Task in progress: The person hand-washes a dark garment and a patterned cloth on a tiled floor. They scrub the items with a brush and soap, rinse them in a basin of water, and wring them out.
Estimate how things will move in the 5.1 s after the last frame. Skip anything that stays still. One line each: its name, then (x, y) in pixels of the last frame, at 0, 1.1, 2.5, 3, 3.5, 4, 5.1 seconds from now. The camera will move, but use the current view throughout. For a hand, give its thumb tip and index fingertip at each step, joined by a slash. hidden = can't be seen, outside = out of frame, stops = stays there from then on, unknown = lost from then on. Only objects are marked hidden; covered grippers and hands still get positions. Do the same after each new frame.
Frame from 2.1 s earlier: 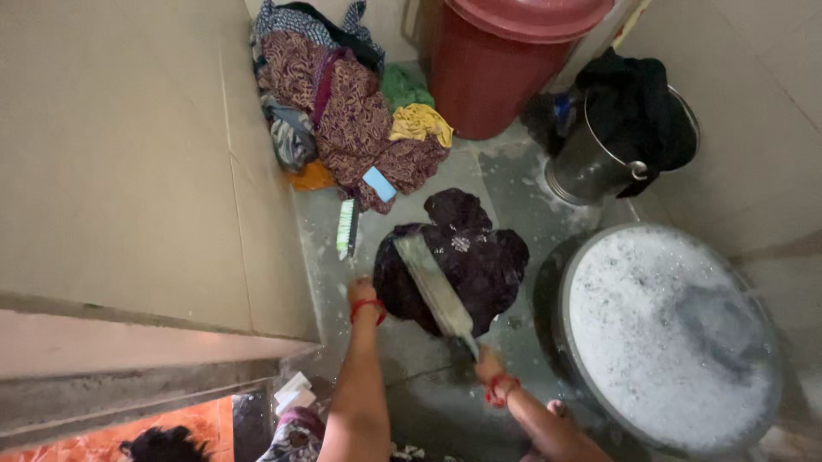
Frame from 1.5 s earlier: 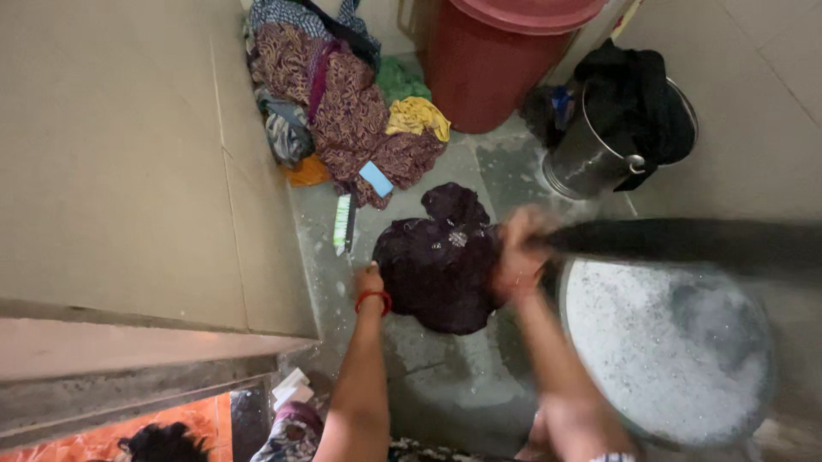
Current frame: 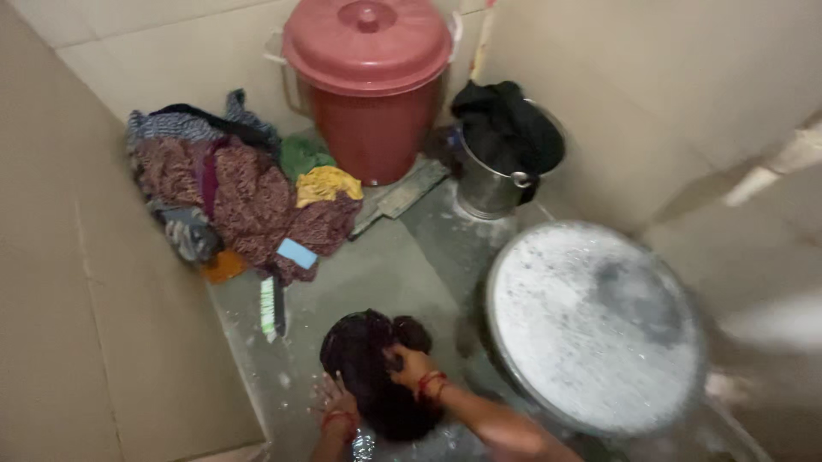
dark purple garment: (379, 372) (598, 286) (568, 296) (559, 302) (650, 350) (556, 328) (642, 331)
left hand: (364, 407)/(337, 369) (568, 336)/(593, 320) (578, 356)/(562, 306) (544, 356)/(535, 336) (645, 291)/(615, 292) (534, 348)/(526, 333) (623, 254)/(608, 249)
right hand: (387, 374)/(386, 351) (605, 353)/(603, 337) (586, 373)/(579, 329) (587, 365)/(580, 346) (727, 351)/(729, 339) (592, 385)/(594, 378) (689, 310)/(695, 305)

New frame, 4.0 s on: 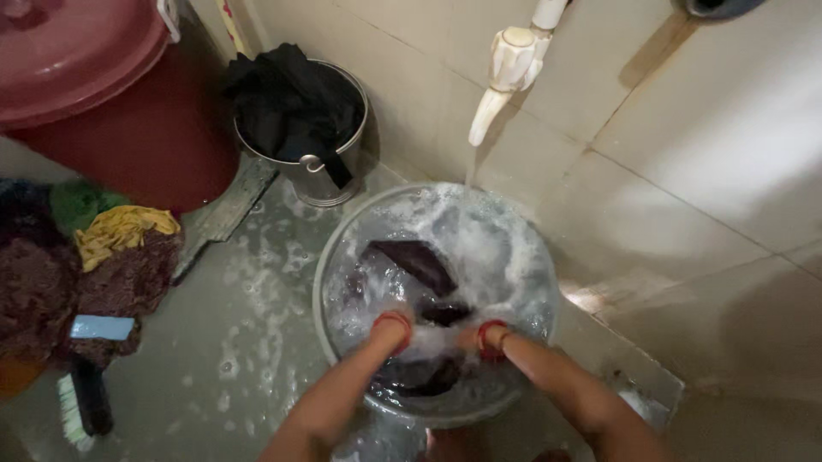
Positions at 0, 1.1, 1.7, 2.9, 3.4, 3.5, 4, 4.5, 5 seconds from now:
dark purple garment: (424, 305) (447, 312) (419, 313) (433, 289) (423, 307) (435, 302) (445, 307) (410, 273) (417, 273)
left hand: (408, 333)/(401, 318) (387, 240)/(370, 239) (414, 328)/(411, 317) (402, 327)/(402, 305) (395, 338)/(394, 333) (388, 320)/(388, 317) (387, 273)/(390, 261) (424, 324)/(425, 311) (457, 309)/(453, 301)
right hand: (464, 357)/(468, 347) (505, 266)/(511, 259) (441, 346)/(436, 334) (454, 340)/(449, 315) (472, 316)/(459, 310) (505, 298)/(490, 293) (501, 282)/(511, 281) (454, 347)/(451, 333) (436, 340)/(425, 315)

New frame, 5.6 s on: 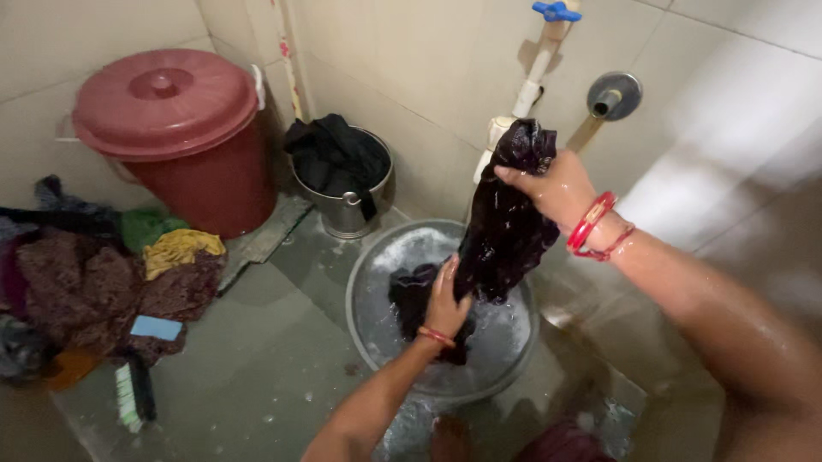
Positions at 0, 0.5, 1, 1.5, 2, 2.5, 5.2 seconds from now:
dark purple garment: (495, 244) (434, 337) (444, 364) (481, 263) (427, 329) (451, 311) (416, 308)
left hand: (474, 295)/(454, 254) (393, 351)/(397, 337) (406, 347)/(399, 341) (408, 350)/(400, 341) (405, 353)/(399, 320) (408, 348)/(401, 336) (438, 225)/(431, 189)
right hand: (505, 176)/(511, 173) (439, 322)/(444, 301) (431, 310)/(436, 305) (531, 134)/(541, 142) (424, 347)/(422, 325) (454, 283)/(454, 283) (431, 340)/(441, 301)

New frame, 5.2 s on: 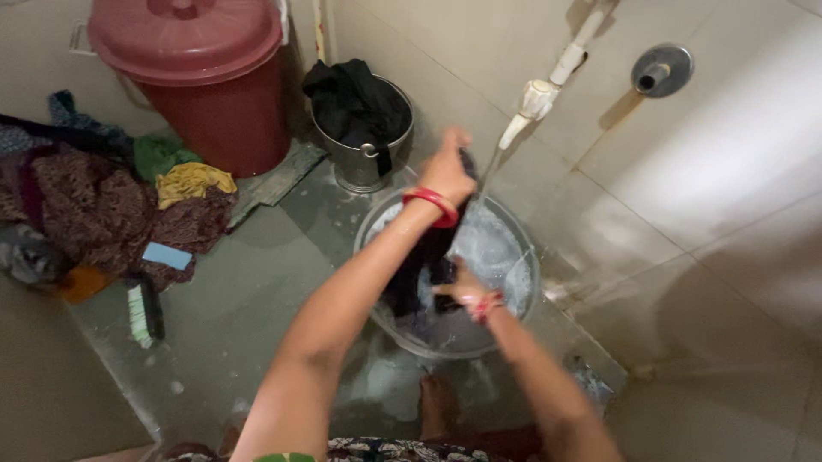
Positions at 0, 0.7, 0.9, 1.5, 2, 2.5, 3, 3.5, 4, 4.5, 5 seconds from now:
dark purple garment: (424, 263) (389, 257) (386, 278) (413, 51) (361, 115) stops
maroon patterned cloth: (109, 212) (109, 212) (109, 212) (109, 212) (109, 212) (109, 212) (109, 212) (109, 212) (109, 212) (87, 221) (202, 266)
blue soap bar: (167, 255) (167, 255) (167, 255) (167, 255) (167, 255) (167, 255) (167, 255) (138, 271) (142, 305) (147, 340) (147, 340)
left hand: (466, 181)/(463, 142) (287, 241)/(275, 227) (316, 308)/(301, 305) (304, 301)/(286, 293) (293, 319)/(282, 315) (307, 340)/(306, 336) (213, 336)/(208, 332) (180, 272)/(176, 259) (159, 305)/(140, 301) (144, 222)/(86, 221) (296, 336)/(280, 297)
right hand: (439, 294)/(451, 258) (403, 255)/(415, 238) (383, 273)/(386, 255) (397, 58)/(394, 45) (414, 288)/(406, 274) (351, 323)/(333, 316) (343, 295)/(348, 256) (374, 300)/(359, 273) (371, 295)/(355, 277) (373, 297)/(360, 276) (366, 293)/(358, 277)

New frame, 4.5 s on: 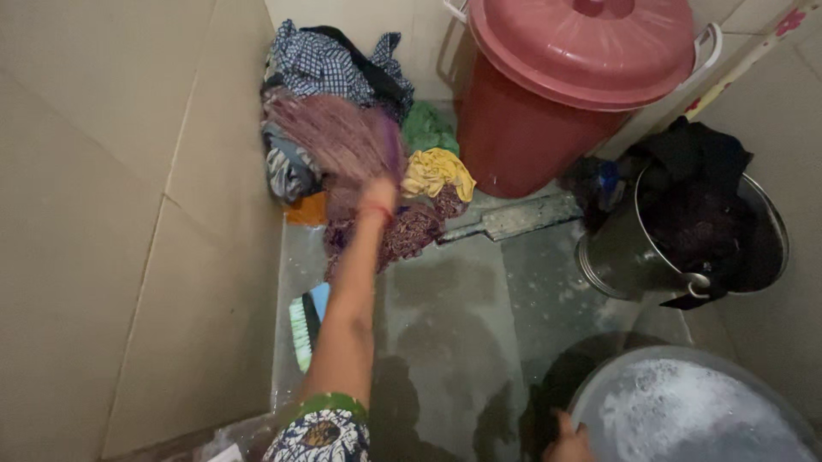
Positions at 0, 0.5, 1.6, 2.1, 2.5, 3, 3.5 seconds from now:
maroon patterned cloth: (360, 173) (424, 285) (443, 430) (443, 392) outside outside outside
yellow cloth: (437, 172) (437, 172) (437, 172) (437, 172) (437, 172) (450, 379) (330, 173)
left hand: (399, 202)/(361, 175) (462, 430)/(469, 369) (440, 410)/(439, 398) (444, 325)/(439, 315) outside (456, 358)/(455, 342) (438, 156)/(430, 119)
right hand: (555, 440)/(554, 401) (555, 434)/(556, 406) (553, 422)/(552, 401) (552, 426)/(551, 400) stops

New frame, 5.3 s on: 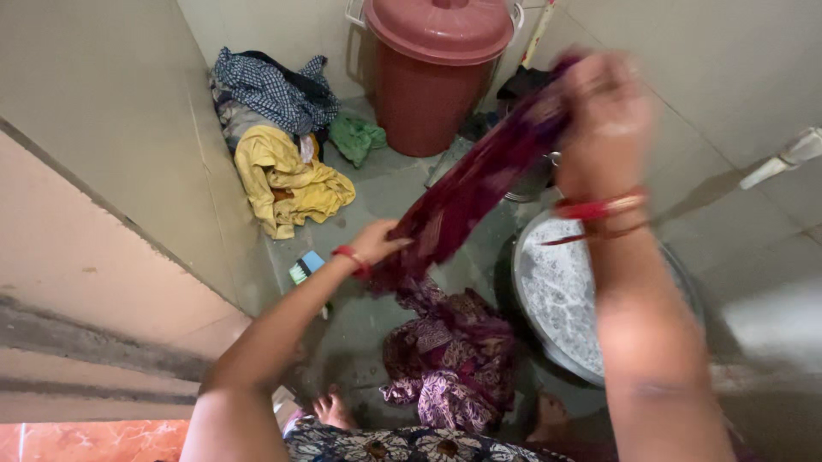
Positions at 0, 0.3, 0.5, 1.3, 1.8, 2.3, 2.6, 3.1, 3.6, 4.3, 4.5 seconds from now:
maroon patterned cloth: (443, 263) (442, 290) (430, 312) (415, 314) (413, 312) (433, 283) (426, 268) (411, 238) (385, 242) (399, 268) (397, 287)
left hand: (409, 242)/(408, 232) (377, 216)/(376, 206) (412, 227)/(410, 207) (371, 250)/(367, 254) (371, 275)/(363, 265) (423, 124)/(418, 102) (288, 78)/(262, 57) (241, 66)/(227, 64) (279, 95)/(274, 92) (382, 106)/(374, 99) (371, 171)/(354, 144)
right hand: (577, 99)/(566, 71) (536, 112)/(537, 108) (420, 166)/(423, 162) (421, 291)/(412, 278) (435, 293)/(435, 291) (418, 229)/(432, 201) (459, 250)/(464, 232) (494, 181)/(493, 156) (430, 218)/(439, 180) (355, 242)/(361, 236) (393, 202)/(392, 202)

